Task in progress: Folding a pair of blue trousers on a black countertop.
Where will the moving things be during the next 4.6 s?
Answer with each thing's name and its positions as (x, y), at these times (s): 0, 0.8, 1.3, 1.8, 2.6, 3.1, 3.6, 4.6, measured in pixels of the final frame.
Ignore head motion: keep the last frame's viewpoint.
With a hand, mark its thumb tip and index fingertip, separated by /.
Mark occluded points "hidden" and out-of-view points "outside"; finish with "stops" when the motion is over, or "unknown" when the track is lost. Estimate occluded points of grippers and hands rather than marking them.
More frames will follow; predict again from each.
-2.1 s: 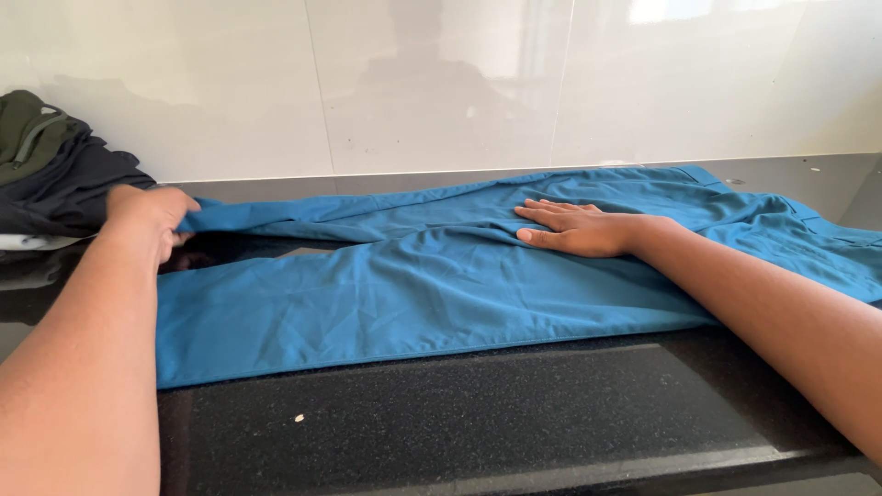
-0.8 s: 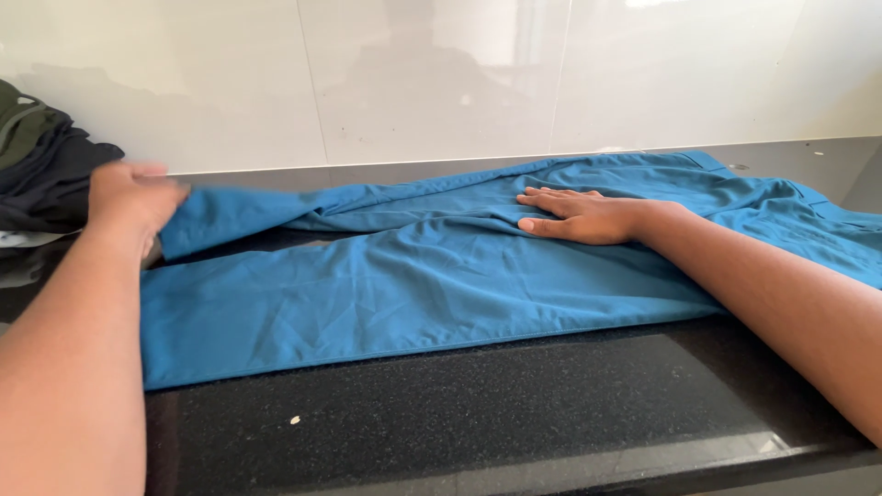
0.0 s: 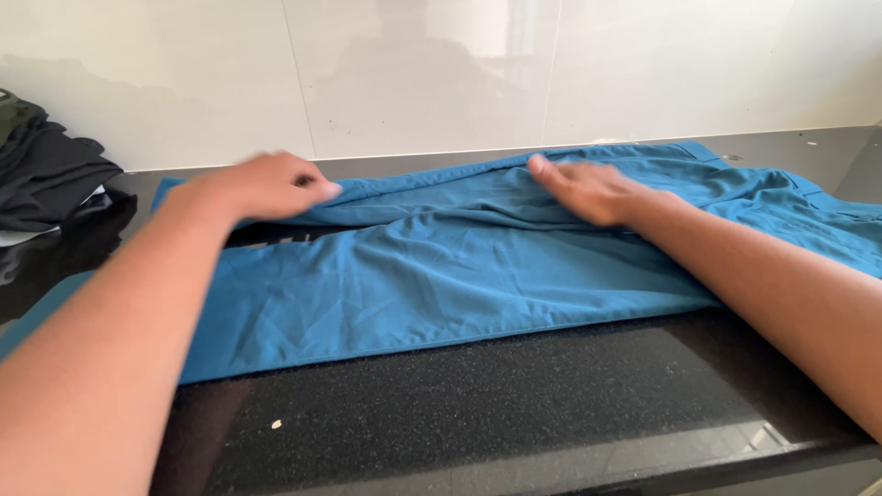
left hand: (332, 190)/(323, 189) (206, 181)/(213, 155) (124, 139)/(113, 176) (261, 165)/(276, 157) (256, 225)/(231, 218) (324, 203)/(305, 186) (142, 230)/(130, 231) (132, 221)/(107, 206)
right hand: (532, 173)/(545, 174) (559, 200)/(579, 174) (560, 200)/(579, 173) (559, 198)/(578, 174) (554, 202)/(577, 170) (554, 205)/(578, 172) (556, 207)/(579, 173) (548, 203)/(574, 172)

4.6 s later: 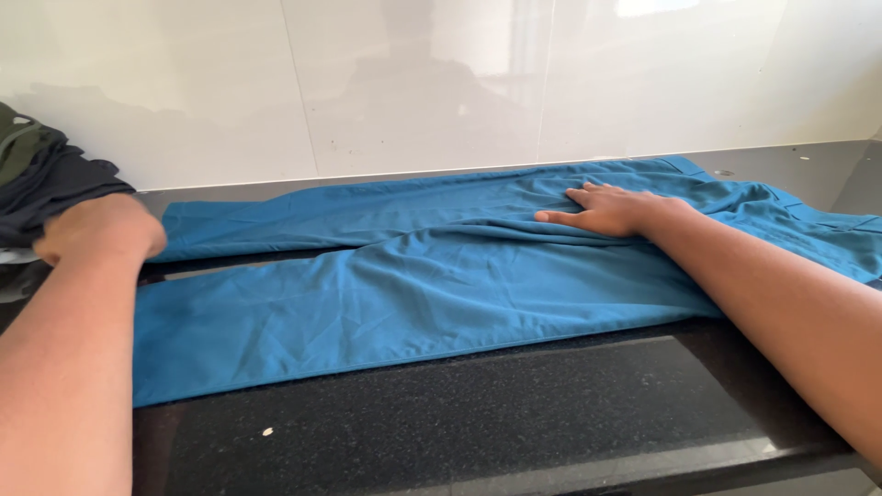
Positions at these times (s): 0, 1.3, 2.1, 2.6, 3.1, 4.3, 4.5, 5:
blue trousers: (471, 258) (474, 256) (476, 258) (477, 256) (477, 250) (483, 258) (484, 255) (446, 258)
left hand: (141, 242)/(118, 227) (350, 216)/(355, 196) (283, 200)/(282, 162) (284, 222)/(259, 206) (286, 228)/(253, 206) (386, 216)/(364, 197) (388, 217)/(373, 198) (314, 228)/(301, 209)
right hand: (543, 222)/(570, 190) (510, 230)/(508, 202) (350, 200)/(364, 183) (337, 229)/(353, 201) (488, 192)/(498, 173) (590, 184)/(609, 169) (601, 189)/(625, 171) (570, 197)/(601, 181)

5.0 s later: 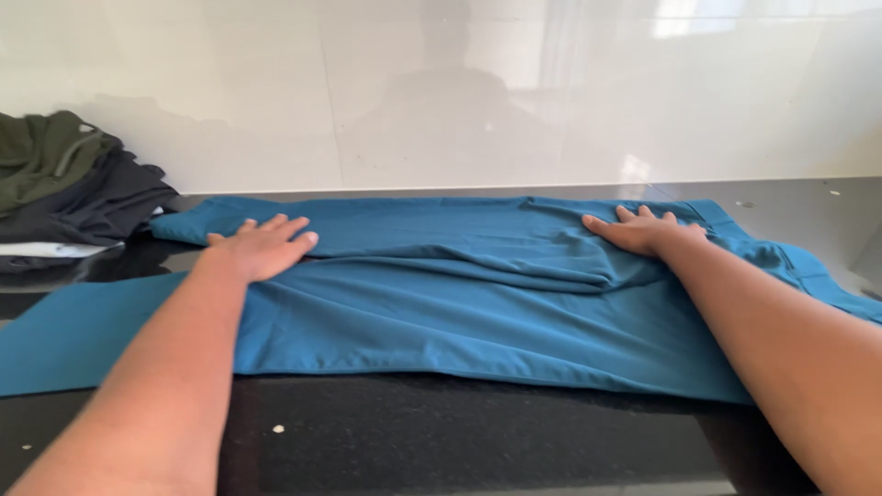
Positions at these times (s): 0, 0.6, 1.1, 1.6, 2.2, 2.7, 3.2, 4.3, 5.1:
blue trousers: (448, 278) (453, 281) (451, 284) (468, 291) (473, 290) (481, 294) (481, 297) (484, 294) (494, 294)
left hand: (313, 241)/(304, 220) (560, 224)/(564, 199) (420, 222)/(402, 203) (395, 199)/(383, 200) (469, 234)/(453, 211) (501, 226)/(500, 212) (498, 240)/(488, 215) (380, 225)/(383, 208) (279, 224)/(270, 201)
right hand: (583, 223)/(618, 207) (614, 223)/(632, 204) (612, 227)/(635, 206) (602, 221)/(627, 207) (637, 210)/(651, 204) (595, 213)/(612, 206) (616, 228)/(621, 206) (384, 223)/(408, 208) (377, 241)/(406, 211)

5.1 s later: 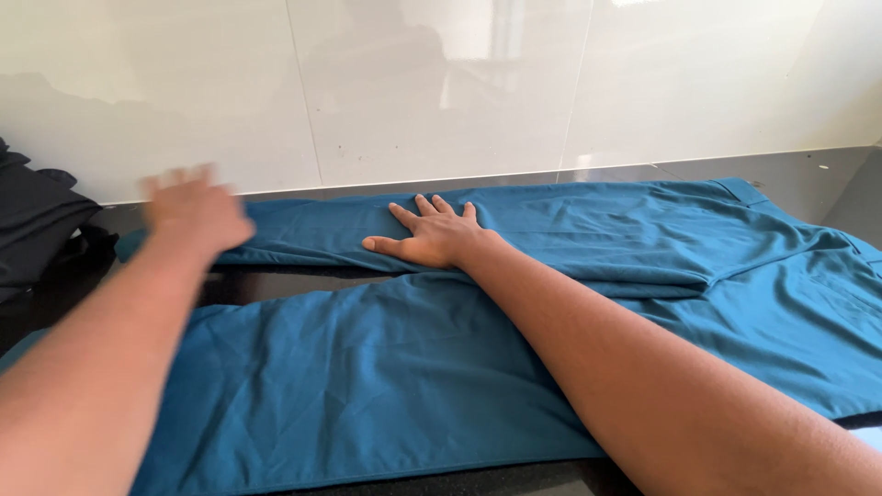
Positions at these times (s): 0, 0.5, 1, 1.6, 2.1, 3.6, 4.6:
blue trousers: (503, 298) (507, 296) (500, 298) (489, 295) (487, 301) (483, 296) (485, 283)
left hand: (235, 227)/(220, 198) (332, 212)/(340, 198) (227, 211)/(208, 189) (421, 205)/(416, 198) (393, 198)/(380, 197) (400, 219)/(384, 196) (396, 216)/(377, 194)
right hand: (365, 246)/(393, 205) (365, 247)/(409, 201) (359, 249)/(403, 202) (366, 248)/(387, 198) (387, 217)/(400, 193) (626, 189)/(647, 173) (612, 180)/(660, 160)

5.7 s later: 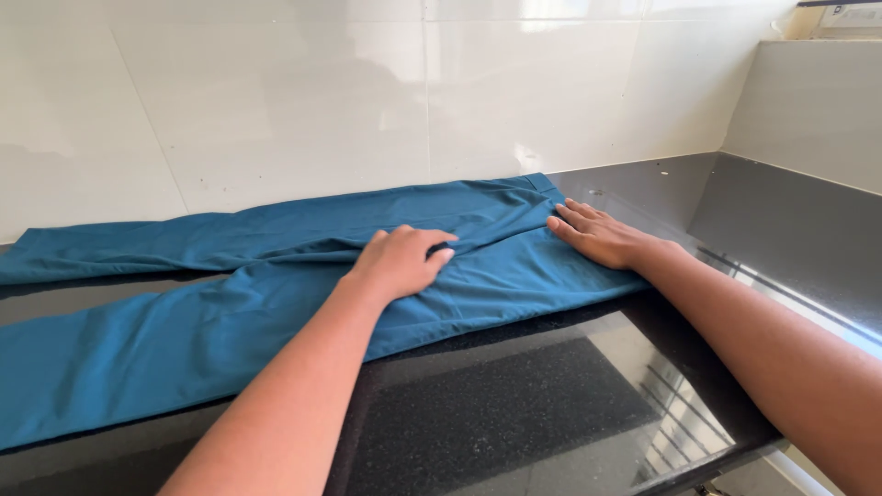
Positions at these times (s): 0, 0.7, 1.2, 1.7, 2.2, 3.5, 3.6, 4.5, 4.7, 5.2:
blue trousers: (345, 276) (361, 269) (364, 265) (366, 267) (362, 270) (360, 256) stops
left hand: (455, 250)/(452, 248) (416, 203)/(406, 205) (531, 232)/(519, 233) (453, 254)/(446, 232) (270, 283)/(274, 255) (327, 284)/(332, 265) (314, 280)/(316, 264) (40, 338)/outside (295, 297)/(290, 275) (223, 302)/(209, 273)
right hand: (553, 224)/(560, 205) (552, 231)/(557, 207) (537, 235)/(542, 214) (524, 245)/(533, 214) (528, 249)/(537, 217) (332, 275)/(347, 249) (322, 283)/(347, 248) (303, 312)/(343, 248) stops

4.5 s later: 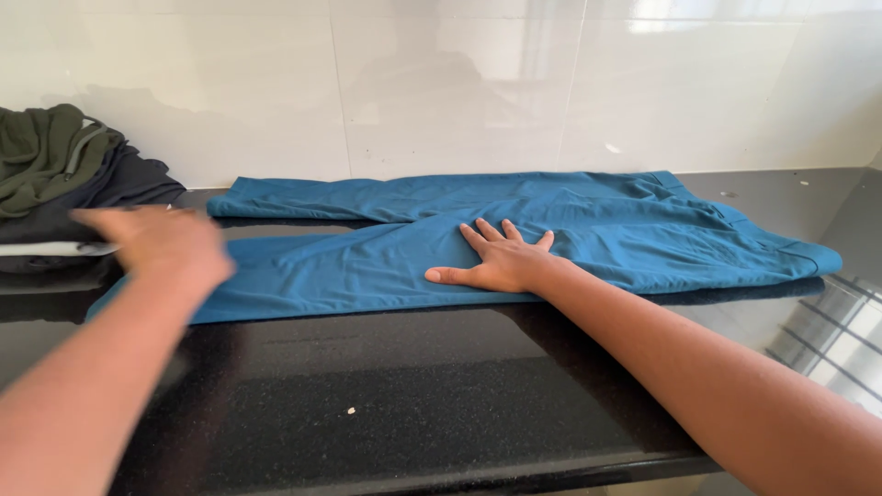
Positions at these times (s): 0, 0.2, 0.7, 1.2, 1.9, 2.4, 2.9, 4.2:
left hand: (222, 269)/(181, 243) (427, 266)/(420, 246) (364, 262)/(349, 235) (174, 267)/(147, 249) (381, 260)/(387, 240) (216, 262)/(185, 245) (448, 277)/(445, 260) (348, 284)/(360, 244)

